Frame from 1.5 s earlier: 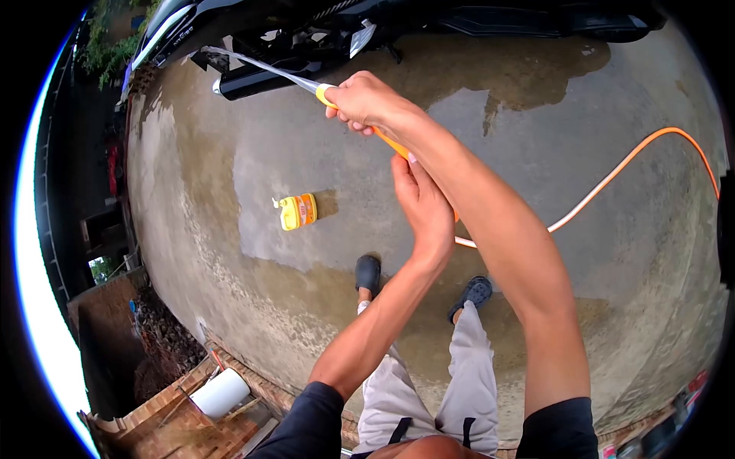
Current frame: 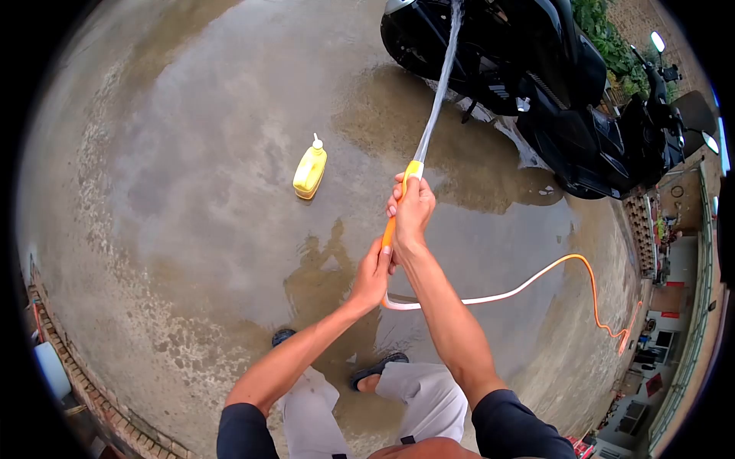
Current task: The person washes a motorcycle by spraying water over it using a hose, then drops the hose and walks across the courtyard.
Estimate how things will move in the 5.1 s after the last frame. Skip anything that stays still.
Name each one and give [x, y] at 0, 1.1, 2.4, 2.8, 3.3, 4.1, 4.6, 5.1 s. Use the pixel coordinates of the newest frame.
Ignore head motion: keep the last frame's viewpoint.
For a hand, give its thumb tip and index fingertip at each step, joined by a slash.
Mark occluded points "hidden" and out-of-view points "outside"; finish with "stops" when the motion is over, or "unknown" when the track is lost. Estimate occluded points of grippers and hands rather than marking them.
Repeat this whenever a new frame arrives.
orange garden hose: [517, 290] [418, 299] [428, 303] [434, 304] [454, 303] [599, 268] [584, 269] [568, 271]
left hand: [388, 246]/[399, 245] [365, 239]/[372, 237] [379, 253]/[383, 256] [380, 253]/[384, 254] [389, 247]/[394, 247] [475, 336]/[478, 316] [473, 342]/[472, 315] [457, 346]/[460, 321]
right hand: [414, 176]/[401, 182] [386, 190]/[378, 190] [413, 204]/[406, 202] [414, 203]/[406, 202] [425, 198]/[416, 196] [503, 238]/[487, 243] [511, 238]/[493, 242] [498, 253]/[483, 255]

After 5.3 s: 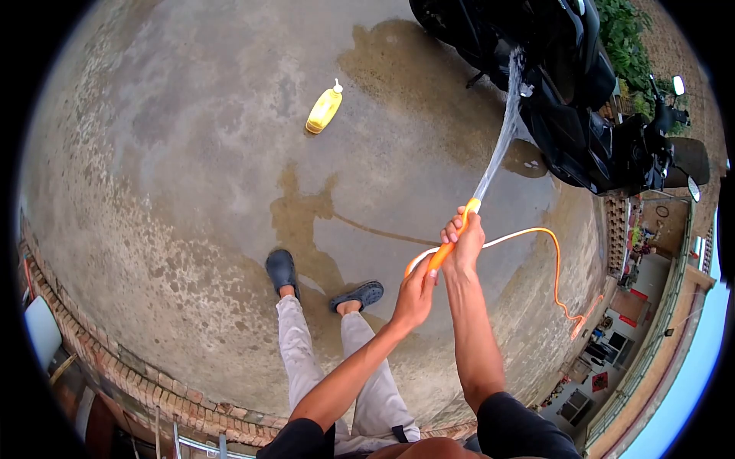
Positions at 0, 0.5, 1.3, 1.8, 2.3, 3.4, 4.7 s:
orange garden hose: [523, 232] [528, 219] [601, 262] [632, 303] [631, 316] [644, 331] [652, 345]
left hand: [434, 269]/[437, 253] [441, 259]/[443, 240] [492, 306]/[493, 290] [550, 357]/[550, 350] [562, 371]/[559, 361] [584, 378]/[581, 376] [611, 377]/[605, 380]
right hand: [472, 211]/[461, 209] [482, 194]/[470, 191] [521, 238]/[512, 238] [575, 300]/[568, 303] [583, 319]/[577, 323] [605, 344]/[604, 344] [634, 334]/[630, 335]

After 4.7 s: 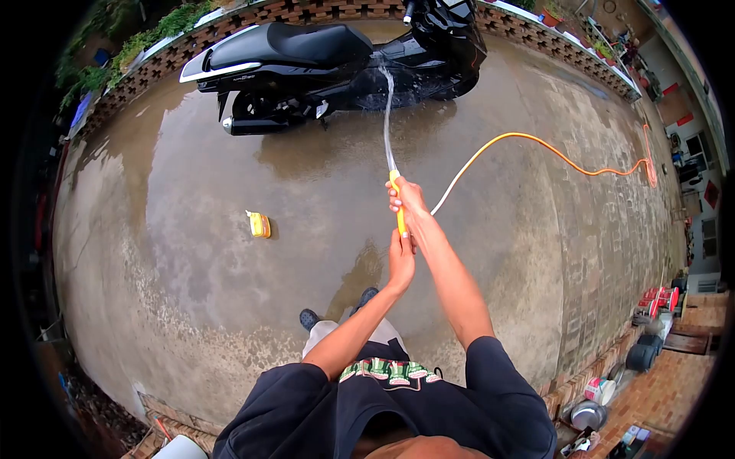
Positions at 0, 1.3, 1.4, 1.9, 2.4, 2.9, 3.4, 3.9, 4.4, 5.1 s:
orange garden hose: [491, 141] [507, 243] [516, 265] [555, 328] [573, 317] [570, 305] [562, 283] [551, 293] [548, 303] [558, 310]
left hand: [406, 232]/[413, 238] [426, 290]/[434, 278] [438, 306]/[446, 294] [474, 348]/[483, 337] [481, 325]/[491, 316] [481, 314]/[489, 297] [471, 321]/[479, 317] [434, 350]/[444, 353] [422, 358]/[434, 360] [438, 354]/[452, 355]
right hand: [399, 178]/[392, 185] [446, 209]/[435, 213] [456, 219]/[445, 224] [482, 247]/[467, 255] [492, 213]/[474, 224] [495, 207]/[476, 216] [471, 248]/[458, 255] [414, 294]/[406, 306] [405, 305]/[397, 318] [409, 296]/[402, 310]

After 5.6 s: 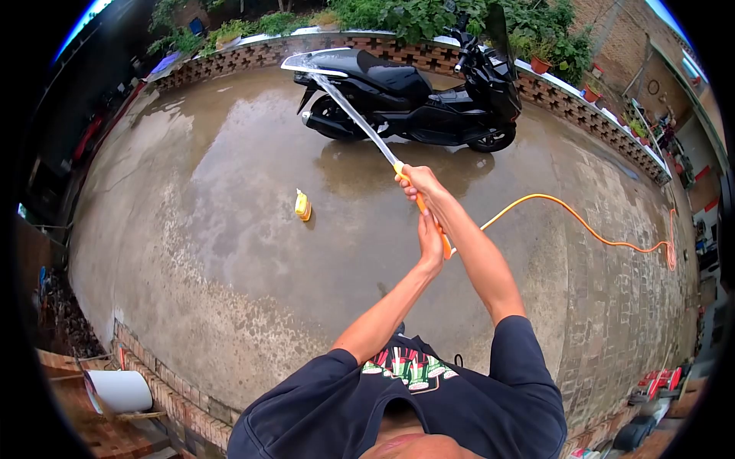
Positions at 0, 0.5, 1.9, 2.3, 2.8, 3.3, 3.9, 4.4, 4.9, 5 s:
orange garden hose: [519, 200] [525, 200] [556, 212] [539, 222] [545, 235] [568, 232] [574, 226] [577, 222] [608, 227] [607, 227]
left hand: [426, 209]/[439, 216] [442, 210]/[453, 221] [480, 261]/[486, 272] [457, 304]/[464, 313] [471, 327]/[478, 336] [509, 311]/[515, 319] [525, 299]/[530, 307] [529, 299]/[533, 307] [535, 301]/[540, 307] [535, 301]/[540, 308]
right hand: [404, 167]/[400, 180] [431, 167]/[424, 177] [479, 222]/[471, 226] [459, 261]/[451, 267] [472, 287]/[464, 293] [505, 273]/[499, 282] [522, 263]/[517, 269] [529, 263]/[524, 268] stops

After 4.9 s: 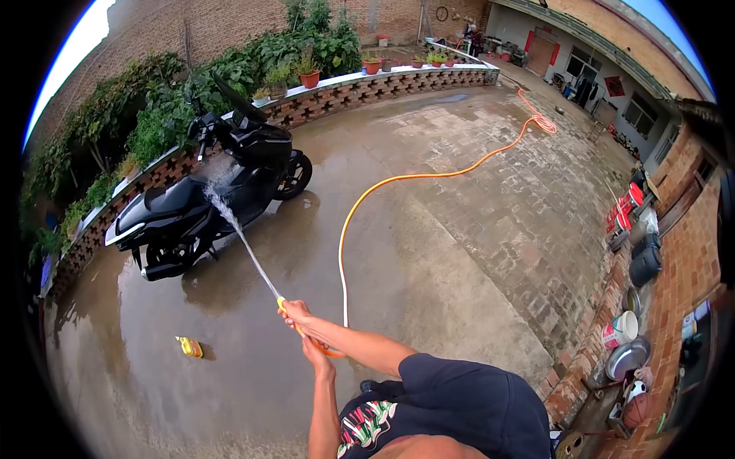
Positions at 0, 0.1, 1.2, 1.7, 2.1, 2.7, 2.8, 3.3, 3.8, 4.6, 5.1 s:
orange garden hose: [377, 186] [375, 187] [316, 230] [315, 229] [311, 232] [301, 235] [299, 232] [283, 227] [352, 212] stops
left hand: [304, 333]/[316, 333] [304, 334]/[316, 335] [286, 338]/[298, 341] [284, 336]/[296, 339] [279, 335]/[291, 338] [286, 338]/[298, 341] [290, 341]/[301, 345] [255, 337]/[264, 342] [211, 347]/[210, 347] [246, 340]/[243, 339] [469, 235]/[488, 233]
right hand: [284, 301]/[282, 311] [283, 300]/[281, 311] [265, 308]/[264, 317] [263, 305]/[262, 314] [255, 308]/[255, 316] [269, 311]/[265, 317] [278, 313]/[273, 319] [396, 362]/[397, 363] [383, 408]/[384, 407] [443, 379]/[441, 379] [520, 276]/[507, 273]

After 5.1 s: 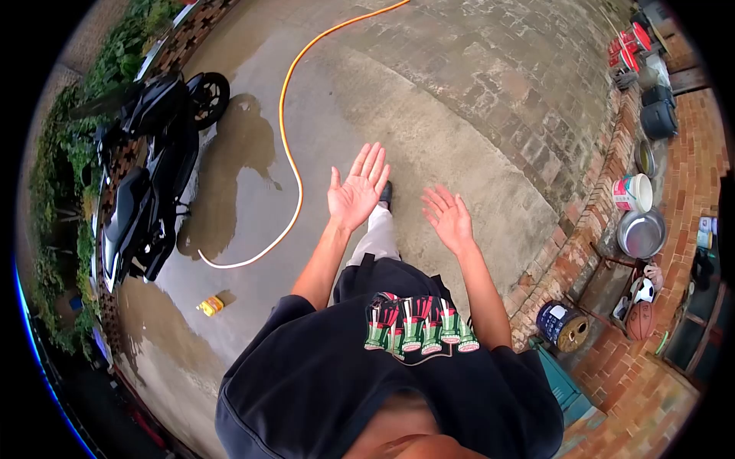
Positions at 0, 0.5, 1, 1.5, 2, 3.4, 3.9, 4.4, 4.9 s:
left hand: [336, 165]/[371, 147] [443, 17]/[428, 15] outside outside outside outside outside unknown
right hand: [459, 195]/[438, 188] [533, 111]/[524, 116] [561, 107]/[558, 107] outside outside unknown

